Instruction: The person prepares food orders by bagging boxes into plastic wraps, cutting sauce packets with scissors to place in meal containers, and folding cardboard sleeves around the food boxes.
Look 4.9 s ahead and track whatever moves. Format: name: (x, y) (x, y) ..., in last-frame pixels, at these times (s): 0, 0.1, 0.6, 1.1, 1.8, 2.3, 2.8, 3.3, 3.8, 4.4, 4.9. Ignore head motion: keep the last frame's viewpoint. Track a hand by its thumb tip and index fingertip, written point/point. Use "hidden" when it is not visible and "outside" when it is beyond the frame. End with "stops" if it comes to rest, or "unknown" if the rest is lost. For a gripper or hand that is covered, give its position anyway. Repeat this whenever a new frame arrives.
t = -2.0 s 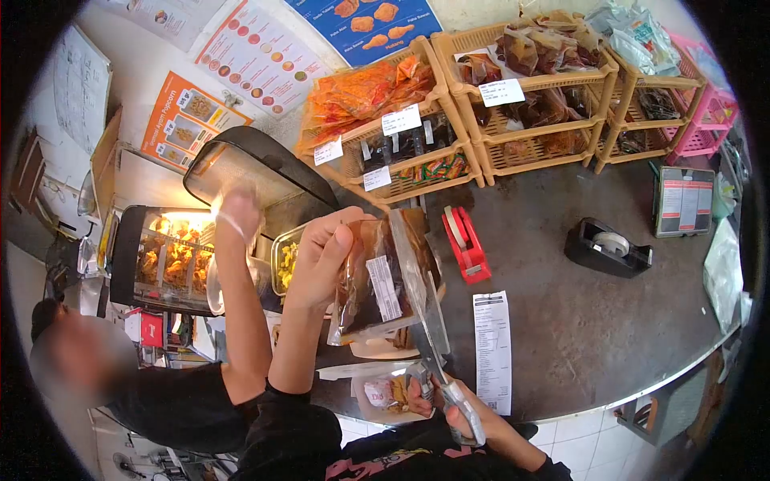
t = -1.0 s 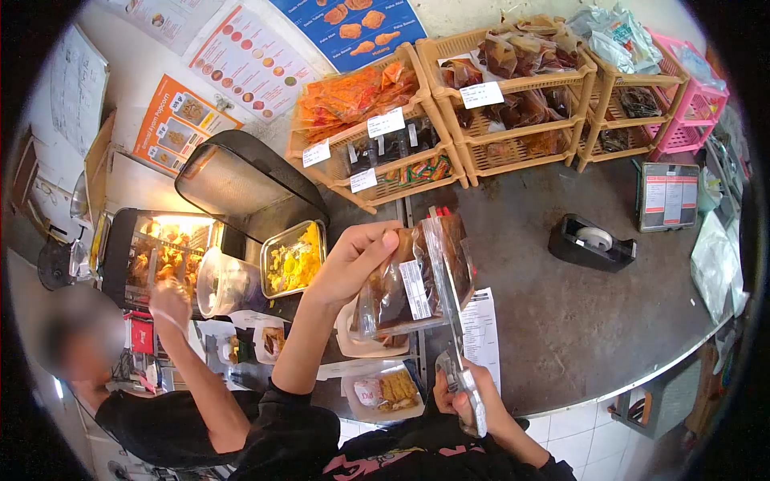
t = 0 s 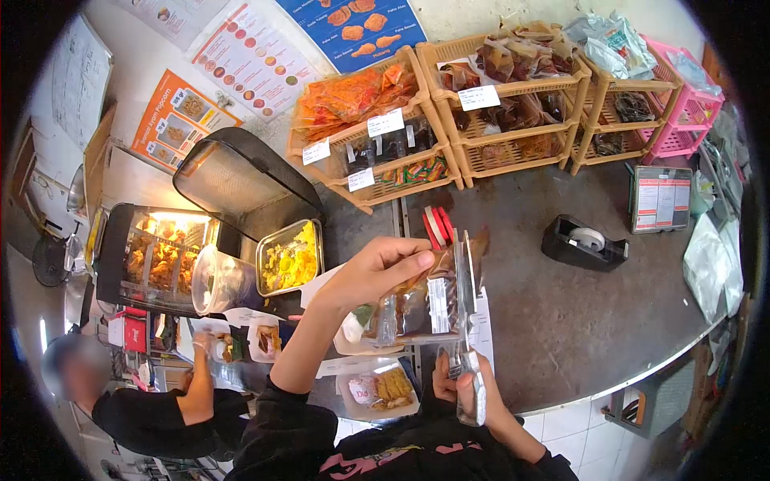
metal scissors: (466, 339) (467, 337) (510, 322) (434, 362) (398, 411) (382, 419) (368, 418) (360, 422) (478, 384) (536, 392) (523, 356)
strip of brown sauce packets: (423, 295) (427, 294) (423, 286) (403, 296) (363, 330) (365, 332) (365, 340) (383, 359) (474, 329) (496, 344) (467, 333)
left hand: (431, 256)/(423, 282) (434, 255)/(428, 279) (438, 241)/(435, 265) (403, 231)/(411, 254) (368, 271)/(370, 297) (370, 278)/(375, 299) (355, 274)/(376, 300) (356, 277)/(404, 303) (456, 236)/(483, 313) (501, 314)/(501, 313) (489, 309)/(487, 310)
right hand: (449, 377)/(438, 365) (458, 374)/(435, 363) (512, 353)/(482, 351) (448, 434)/(468, 403) (445, 446)/(441, 412) (439, 462)/(433, 424) (431, 452)/(439, 421) (432, 443)/(444, 420) (478, 422)/(493, 400) (552, 399)/(522, 395) (546, 357)/(523, 375)

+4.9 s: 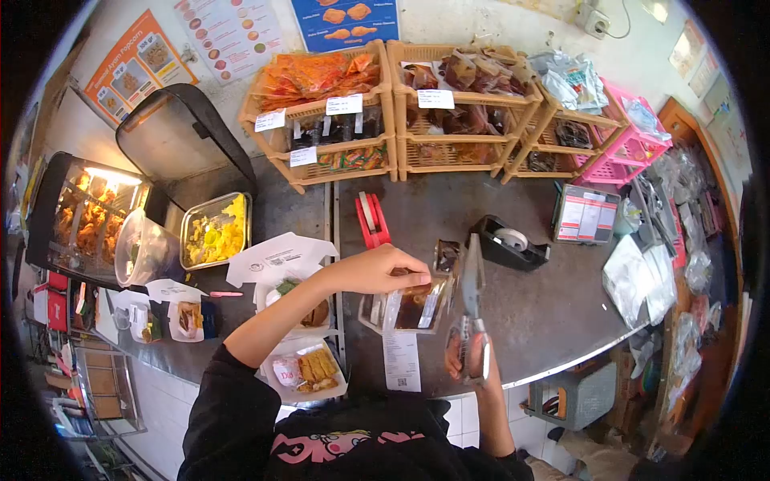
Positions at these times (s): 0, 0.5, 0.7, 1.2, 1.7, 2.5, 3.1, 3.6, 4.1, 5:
metal scissors: (472, 313) (483, 307) (473, 299) (441, 318) (410, 332) stops
strip of brown sauce packets: (407, 303) (294, 137) hidden hidden hidden hidden hidden hidden hidden hidden
small labeled sauce packet: hidden (441, 286) (441, 286) (441, 286) (435, 289) (298, 358) (298, 358) (298, 358) hidden hidden
orange meal box with sliced katsu: (304, 369) (304, 369) (304, 369) (304, 369) (304, 369) (302, 369) (308, 370) (282, 374) (303, 373) (302, 376)
long white receipt: (401, 349) (401, 349) (401, 349) (401, 349) (401, 349) (401, 349) (387, 330) stops
left hand: (430, 281)/(425, 284) (299, 128)/(300, 129) (300, 194)/(311, 184) (281, 431)/(290, 435) (326, 454)/(328, 458) (259, 371)/(264, 364) (266, 374)/(267, 364) (222, 353)/(223, 339) (289, 387)/(264, 368) (267, 378)/(256, 363)
right hand: (478, 332)/(455, 351) (482, 328)/(488, 337) (485, 320)/(499, 320) (479, 306)/(496, 309) (443, 283)/(450, 280) (336, 376)/(338, 368) (374, 352)/(381, 356) (397, 353)/(396, 345) (314, 373)/(331, 350) (321, 366)/(334, 344)

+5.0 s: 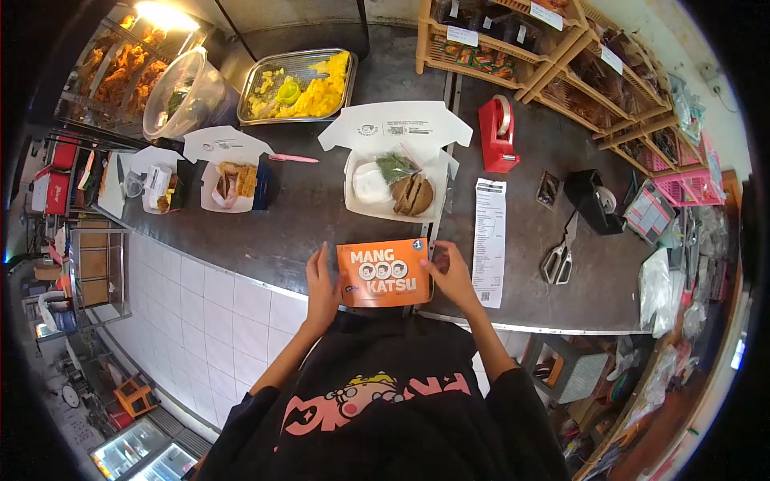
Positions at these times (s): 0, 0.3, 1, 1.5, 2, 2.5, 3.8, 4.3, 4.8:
orange meal box with sliced katsu: (384, 273) (383, 272) (378, 266) (378, 267) (392, 258) (396, 247) (582, 286) stops
orange meal box with rice, greens and meat: (393, 184) (393, 184) (393, 184) (393, 184) (393, 184) (393, 184) (401, 200) (397, 239) (398, 239)
left hand: (346, 270)/(333, 248) (379, 304)/(386, 269) (370, 297)/(386, 270) (367, 294)/(386, 275) (384, 288)/(399, 268) (395, 281)/(410, 263) (401, 173)/(402, 173) (346, 239)/(345, 232) (346, 226)/(323, 201)
right hand: (422, 264)/(438, 242) (426, 273)/(435, 248) (400, 288)/(388, 257) (516, 140)/(519, 140) (513, 193)/(511, 193) (420, 270)/(439, 272) (545, 257)/(572, 239) (445, 225)/(447, 235) (444, 236)/(458, 229)

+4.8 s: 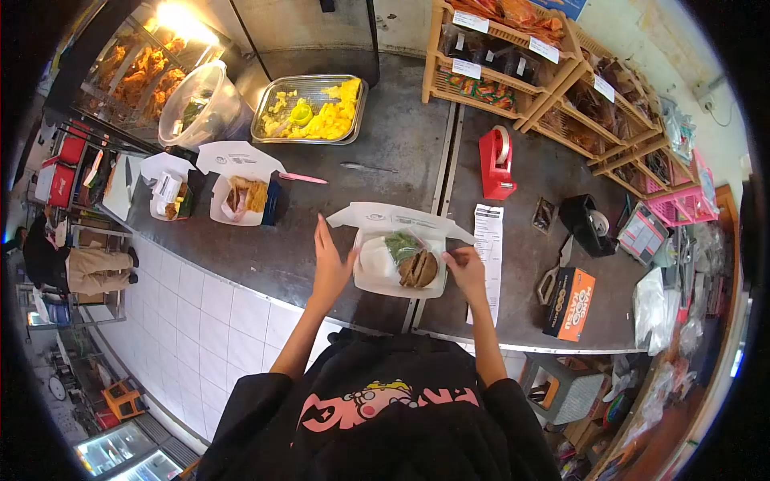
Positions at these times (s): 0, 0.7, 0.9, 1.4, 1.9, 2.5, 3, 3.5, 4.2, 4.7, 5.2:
orange meal box with rice, greens and meat: (399, 260) (399, 263) (400, 260) (396, 264) (399, 267) (401, 266) (402, 253) (403, 249) (399, 232) (392, 236) (581, 303)
orange meal box with fried chicken: (243, 198) (243, 198) (243, 198) (243, 198) (243, 198) (243, 198) (243, 198) (243, 198) (243, 198) (243, 198) (330, 241)
left hand: (353, 244)/(333, 219) (370, 264)/(358, 243) (357, 248)/(349, 243) (352, 254)/(350, 259) (388, 291)/(397, 261) (384, 295)/(404, 271) (396, 287)/(409, 266) (400, 284)/(412, 261) (397, 261)/(402, 232) (279, 227)/(251, 217) (378, 280)/(370, 257)
right hand: (444, 257)/(457, 251) (432, 260)/(444, 245) (442, 250)/(447, 247) (440, 252)/(445, 260) (407, 298)/(412, 252) (410, 293)/(404, 260) (511, 170)/(512, 174) (506, 206)/(508, 210) (430, 262)/(451, 263) (390, 266)/(355, 226) (560, 299)/(599, 276)

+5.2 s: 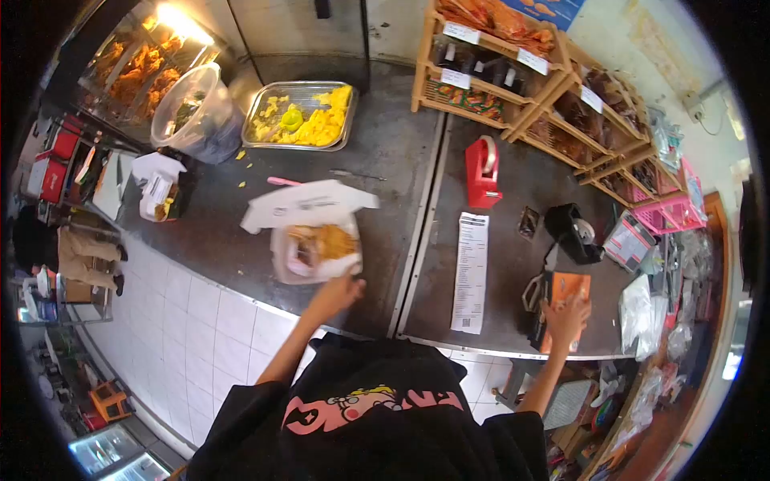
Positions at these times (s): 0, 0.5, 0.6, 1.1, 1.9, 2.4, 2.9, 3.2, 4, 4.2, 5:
small brown sauce packet: (528, 222) (528, 222) (528, 222) (528, 222) (474, 271) hidden hidden hidden hidden hidden hidden
orange meal box with fried chicken: (316, 247) (387, 273) (381, 270) (388, 264) (391, 267) (385, 279) (383, 275) (383, 279) (380, 280) stops
left hand: (364, 285)/(355, 262) (380, 285)/(385, 272) (397, 278)/(404, 259) (341, 253)/(336, 231) (364, 229)/(363, 213) (364, 288)/(344, 263) (340, 255)/(329, 243) (347, 271)/(336, 262) (342, 266)/(331, 259) (340, 267)/(334, 265) (349, 281)/(329, 253)
right hand: (544, 305)/(583, 283) (461, 275)/(471, 253) (410, 279)/(410, 266) (564, 144)/(566, 142) (487, 264)/(487, 259) (410, 280)/(435, 258) (424, 262)/(433, 275) (427, 266)/(431, 276) (425, 271)/(427, 273) (424, 270)/(426, 275) (424, 274)/(436, 262)

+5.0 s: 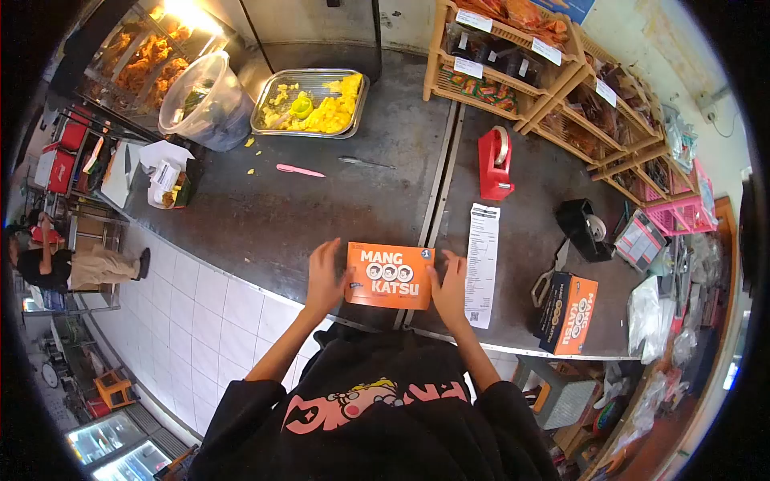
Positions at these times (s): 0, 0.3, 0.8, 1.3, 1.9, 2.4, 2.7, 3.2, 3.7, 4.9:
orange meal box with fried chicken: (390, 275) (388, 274) (390, 271) (396, 252) (399, 239) (401, 235) (399, 236) (477, 248) (590, 322) (610, 313)
long white receipt: (481, 266) (481, 266) (481, 266) (481, 266) (481, 266) (481, 266) (480, 263) (565, 304) (561, 328) hidden
left hand: (356, 270)/(337, 241) (380, 306)/(391, 271) (368, 302)/(388, 273) (388, 283)/(403, 261) (395, 275)/(410, 253) (399, 270)/(410, 245) (395, 265)/(402, 227) (451, 282)/(467, 228) (560, 331)/(603, 323) (536, 327)/(529, 330)
right hand: (433, 265)/(446, 253) (391, 309)/(395, 262) (396, 301)/(393, 265) (506, 169)/(501, 177) (421, 268)/(438, 265) (415, 254)/(438, 257) (481, 253)/(503, 250) (582, 309)/(583, 320) (599, 357)/(592, 354) (615, 341)/(624, 340)

